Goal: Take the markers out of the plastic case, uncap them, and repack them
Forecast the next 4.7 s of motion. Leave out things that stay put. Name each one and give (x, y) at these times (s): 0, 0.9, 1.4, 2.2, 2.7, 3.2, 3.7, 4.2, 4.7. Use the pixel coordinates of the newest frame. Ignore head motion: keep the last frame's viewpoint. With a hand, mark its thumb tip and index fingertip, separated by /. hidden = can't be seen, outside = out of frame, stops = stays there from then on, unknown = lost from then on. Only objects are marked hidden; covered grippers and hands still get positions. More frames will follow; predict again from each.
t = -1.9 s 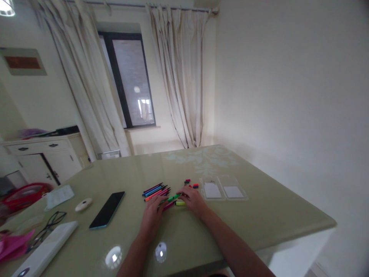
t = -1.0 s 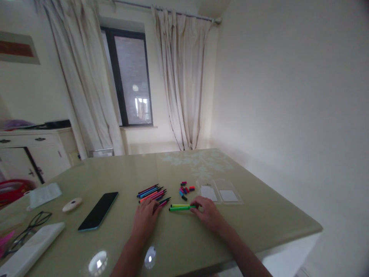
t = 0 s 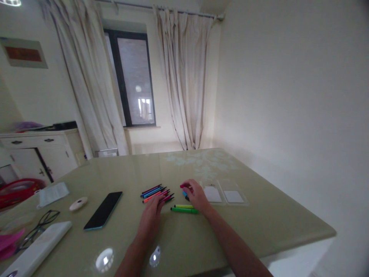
magenta marker: (165, 199) (172, 202) (180, 212) (180, 215) stops
red marker: hidden hidden hidden (162, 198) (164, 194) (169, 195) (172, 197) (181, 208) (181, 208)
magenta marker cap: (183, 186) (178, 198) hidden hidden hidden hidden hidden hidden hidden
red marker cap: hidden hidden (190, 190) (188, 188) (187, 186) (181, 190) (179, 192) hidden hidden
left hand: (163, 201)/(166, 197) (168, 203)/(170, 203) (150, 200)/(153, 199) (154, 202)/(156, 202) (156, 198)/(159, 194) (159, 198)/(162, 195) (164, 200)/(166, 196) (158, 205)/(159, 203) (157, 201)/(157, 201)
right hand: (185, 187)/(182, 186) (176, 199)/(174, 200) (191, 216)/(189, 215) (191, 186)/(191, 187) (190, 187)/(189, 187) (178, 192)/(177, 192) (179, 191)/(179, 191) (192, 202)/(191, 203) (189, 185)/(186, 186)

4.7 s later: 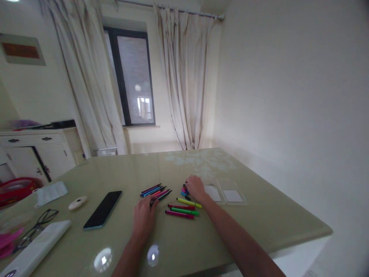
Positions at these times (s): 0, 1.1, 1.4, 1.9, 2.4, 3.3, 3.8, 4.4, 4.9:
dark green marker: (162, 196) (167, 200) (170, 195) (183, 204) stops
maroon marker: hidden hidden hidden (153, 191) (153, 191) (160, 189) (164, 190) (176, 193) (180, 205)
dark green marker cap: (187, 193) (177, 196) hidden hidden hidden hidden hidden hidden hidden
left hand: (156, 201)/(157, 200) (160, 200)/(163, 198) (157, 198)/(161, 193) (155, 203)/(157, 202) (155, 198)/(157, 197) (153, 192)/(156, 189) (158, 193)/(161, 190) (152, 190)/(156, 189) (155, 198)/(156, 199)
right hand: (188, 185)/(186, 186) (176, 195)/(173, 196) (183, 192)/(180, 191) (188, 188)/(187, 190) (185, 188)/(186, 190) (180, 186)/(177, 186) (179, 187)/(176, 188) (186, 192)/(184, 192) (183, 189)/(183, 191)

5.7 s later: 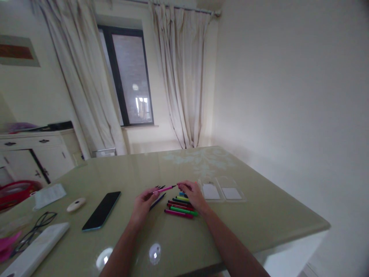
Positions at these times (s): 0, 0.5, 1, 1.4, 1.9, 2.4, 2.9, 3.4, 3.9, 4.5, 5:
pink marker: (164, 189) (169, 192) (172, 191) (178, 202) stops
light blue marker: (150, 193) (150, 193) (150, 193) (150, 193) (150, 193) (150, 192) (165, 193) (168, 193) (169, 194) (182, 206) (182, 206)
left hand: (159, 192)/(159, 190) (163, 194)/(163, 192) (164, 198)/(162, 192) (159, 201)/(158, 201) (145, 196)/(146, 196) (147, 194)/(148, 192) (161, 194)/(161, 191) (163, 195)/(163, 193) (162, 193)/(163, 193) (153, 194)/(155, 192) (151, 195)/(153, 193)
right hand: (179, 184)/(176, 185) (177, 188)/(177, 190) (183, 188)/(183, 190) (188, 201)/(187, 201) (182, 192)/(181, 194) (179, 188)/(177, 187) (179, 188)/(176, 188) (177, 191)/(175, 190) (177, 191)/(174, 191) (194, 192)/(191, 192) (187, 192)/(186, 193)

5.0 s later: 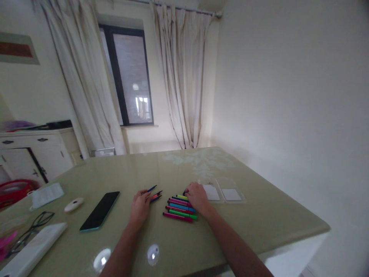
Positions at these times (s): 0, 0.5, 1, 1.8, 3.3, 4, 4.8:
black marker: (156, 195) (156, 195) (156, 195) (157, 195) (155, 196) (171, 197) (172, 199)
black marker cap: (187, 190) (186, 189) (183, 190) (181, 193) (181, 193) (179, 194) hidden
left hand: (151, 195)/(152, 193) (151, 195)/(152, 193) (152, 196)/(152, 197) (152, 197)/(153, 197) (152, 197)/(153, 197) (165, 198)/(168, 198) (166, 195)/(170, 194)
right hand: (187, 193)/(186, 194) (188, 190)/(186, 190) (184, 192)/(181, 190) (182, 196)/(179, 193) (182, 196)/(179, 193) (180, 195)/(177, 194) (179, 195)/(178, 194)

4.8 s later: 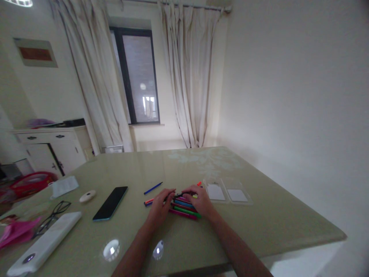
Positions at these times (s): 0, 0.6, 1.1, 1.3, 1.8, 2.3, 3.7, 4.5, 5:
black marker: (178, 196) (183, 202) stops
orange marker: (150, 202) (159, 197) (159, 193) (168, 192) (172, 195) (175, 194) (181, 198) stops
dark purple marker: (161, 197) (161, 197) (161, 197) (161, 197) (161, 197) (161, 197) (166, 190) (175, 193) (171, 193)
orange marker cap: (199, 184) (199, 184) (191, 181) (181, 188) (178, 192) hidden hidden hidden hidden
dark blue marker cap: hidden (199, 188) (199, 188) (199, 188) (199, 188) (199, 188) (191, 185) (185, 189) (187, 186)
left hand: (171, 193)/(175, 191) (160, 197)/(160, 196) (159, 193)/(161, 192) (167, 194)/(169, 192) (170, 196)/(172, 195) (172, 196)/(175, 193) (164, 192)/(166, 190) (169, 195)/(173, 194) (169, 196)/(172, 192)
right hand: (185, 193)/(183, 192) (202, 181)/(199, 181) (191, 183)/(189, 183) (181, 190)/(179, 189) (179, 193)/(176, 193) (180, 191)/(177, 193) (190, 186)/(187, 185) (185, 191)/(183, 189) (185, 190)/(186, 184)

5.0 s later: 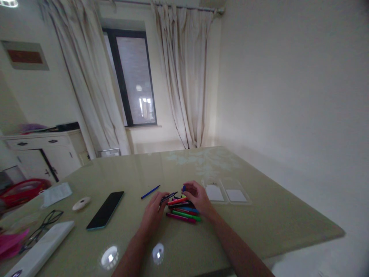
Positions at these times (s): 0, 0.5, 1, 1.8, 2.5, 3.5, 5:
dark purple marker: (169, 196) (154, 198) (152, 200) hidden hidden (152, 200) (170, 202)
dark blue marker: (150, 192) (150, 192) (149, 195) (163, 192) (166, 194) (185, 186) (178, 192)
left hand: (167, 199)/(170, 195) (150, 198)/(151, 198) (143, 197)/(145, 196) (153, 190)/(154, 191) (157, 192)/(157, 192) (150, 198)/(150, 196) (169, 203)/(171, 202)
right hand: (183, 192)/(183, 186) (185, 190)/(187, 187) (184, 190)/(185, 189) (183, 193)/(183, 189) (180, 196)/(181, 193) (194, 184)/(192, 183) (180, 198)/(177, 198)

